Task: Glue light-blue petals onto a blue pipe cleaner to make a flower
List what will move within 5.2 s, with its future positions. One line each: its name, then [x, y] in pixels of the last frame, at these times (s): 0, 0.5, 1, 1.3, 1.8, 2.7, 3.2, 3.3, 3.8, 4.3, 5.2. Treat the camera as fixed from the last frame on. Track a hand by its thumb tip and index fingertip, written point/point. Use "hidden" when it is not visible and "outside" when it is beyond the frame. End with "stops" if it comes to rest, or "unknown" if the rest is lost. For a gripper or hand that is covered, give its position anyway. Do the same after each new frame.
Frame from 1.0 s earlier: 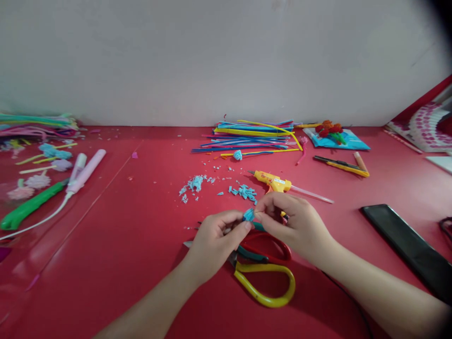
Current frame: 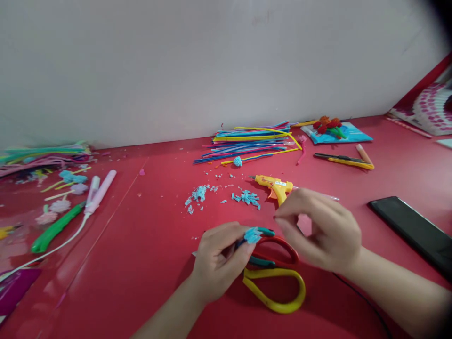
blue pipe cleaner with light-blue flower head: [251, 236] [234, 218] [225, 207] stops
yellow hot glue gun: [276, 187] [276, 188] [272, 169] [283, 174] [286, 200] [282, 200] [281, 202] [280, 206] [278, 179] [276, 186] [265, 183]
left hand: [254, 245]/[257, 246] [234, 223]/[244, 232] [224, 209]/[234, 220] stops
right hand: [280, 217]/[279, 219] [276, 193]/[295, 203] [279, 185]/[282, 183] [281, 198]/[278, 199] [280, 205]/[281, 225] [273, 208]/[292, 232] [271, 213]/[290, 232] [269, 219]/[277, 233] [278, 193]/[278, 193] [277, 190]/[287, 198] [243, 198]/[248, 196]

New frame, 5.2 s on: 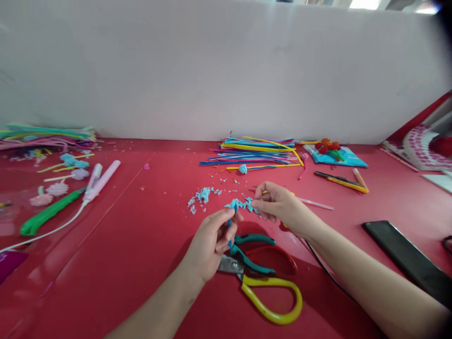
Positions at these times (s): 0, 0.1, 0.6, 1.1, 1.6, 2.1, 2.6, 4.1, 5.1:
blue pipe cleaner with light-blue flower head: [234, 207] [235, 207] [239, 212] [247, 220] [247, 219] [244, 216] [244, 216] [246, 222] [244, 221]
small light-blue petal: [251, 202] [251, 205] [248, 214] [251, 218] [250, 217] hidden hidden hidden hidden
left hand: [233, 212]/[240, 221] [234, 212]/[240, 221] [239, 215]/[243, 230] [248, 223]/[242, 245] [245, 223]/[253, 238] [241, 220]/[240, 242] [242, 220]/[240, 243] [243, 226]/[251, 240] [249, 225]/[236, 245]
right hand: [251, 203]/[254, 202] [254, 204]/[257, 205] [254, 213]/[257, 216] [261, 220]/[260, 223] [258, 217]/[257, 213] [253, 223]/[249, 213] [255, 218]/[252, 214] [258, 214]/[259, 219] [257, 217]/[253, 218]

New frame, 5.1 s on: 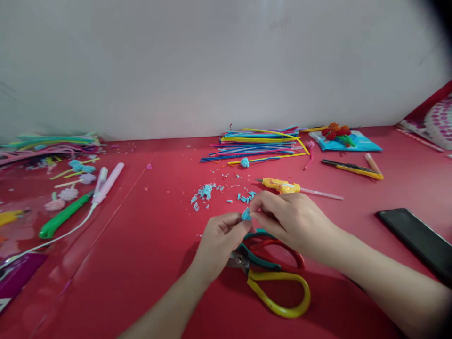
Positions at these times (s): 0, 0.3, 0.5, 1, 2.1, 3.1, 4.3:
blue pipe cleaner with light-blue flower head: [246, 217] [246, 218] [247, 217] [243, 241] [256, 175] [285, 171] [276, 167]
left hand: [251, 221]/[239, 242] [251, 221]/[252, 239] [248, 224]/[253, 239] [245, 247]/[253, 252] [262, 179]/[267, 191] [291, 178]/[284, 214] [269, 178]/[267, 200]
right hand: [258, 212]/[255, 213] [258, 213]/[255, 214] [259, 212]/[255, 210] [269, 198]/[273, 207] [295, 169]/[282, 157] [314, 177]/[307, 163] [306, 164]/[300, 168]

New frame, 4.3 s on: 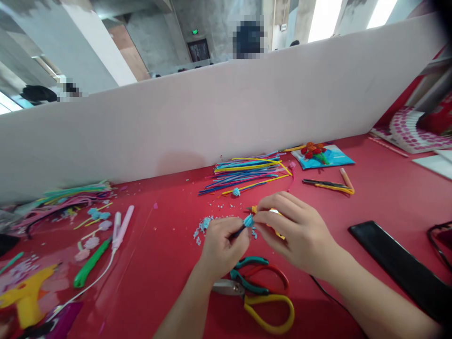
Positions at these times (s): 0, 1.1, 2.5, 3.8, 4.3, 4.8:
left hand: [245, 229]/[245, 246] [247, 230]/[244, 248] [247, 229]/[249, 245] [244, 234]/[249, 256] [242, 232]/[247, 254] [239, 233]/[245, 256]
right hand: [262, 226]/[258, 229] [262, 226]/[259, 231] [266, 224]/[260, 222] [258, 234]/[254, 232] [263, 230]/[255, 225] [279, 220]/[285, 235]

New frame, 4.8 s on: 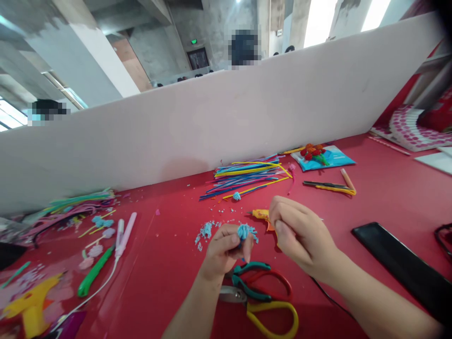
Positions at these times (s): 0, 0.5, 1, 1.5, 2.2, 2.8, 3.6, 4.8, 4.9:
blue pipe cleaner with light-blue flower head: [243, 233] [222, 225] [232, 242] [236, 241] [245, 238] [233, 233] [235, 241] [245, 249] [248, 251]
yellow hot glue gun: [266, 217] [266, 217] [266, 217] [266, 217] [266, 217] [274, 221] [275, 225] [278, 240] [273, 237]
left hand: [239, 238]/[245, 261] [240, 229]/[240, 226] [244, 245]/[247, 251] [244, 241]/[244, 256] [253, 246]/[258, 250] [239, 239]/[240, 241] [237, 247]/[237, 252] [242, 256]/[240, 263] [245, 259]/[244, 266]
right hand: [277, 225]/[283, 239] [246, 223]/[255, 240] [244, 242]/[254, 256] [253, 241]/[255, 252] [257, 248]/[254, 249] [277, 225]/[279, 219] [270, 240]/[267, 242] [261, 260]/[264, 250] [259, 259]/[262, 250]

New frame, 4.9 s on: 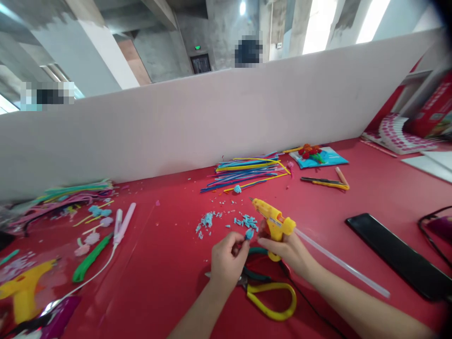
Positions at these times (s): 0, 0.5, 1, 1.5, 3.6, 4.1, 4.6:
blue pipe cleaner with light-blue flower head: [249, 235] [256, 238] [258, 242] [241, 228] [239, 227] [239, 226] [232, 223]
yellow hot glue gun: [274, 220] [276, 223] [278, 222] [282, 240] [280, 246] [279, 245] [274, 216]
left hand: [246, 243]/[245, 249] [254, 248]/[253, 252] [259, 246]/[262, 247] [244, 233]/[243, 236] [243, 232]/[243, 238] [242, 232]/[242, 239] [235, 227]/[235, 232]
right hand: [260, 240]/[263, 233] [259, 243]/[261, 238] [262, 238]/[263, 232] [273, 247]/[269, 246] [274, 252]/[270, 251] [273, 253]/[269, 250] [279, 228]/[275, 222]

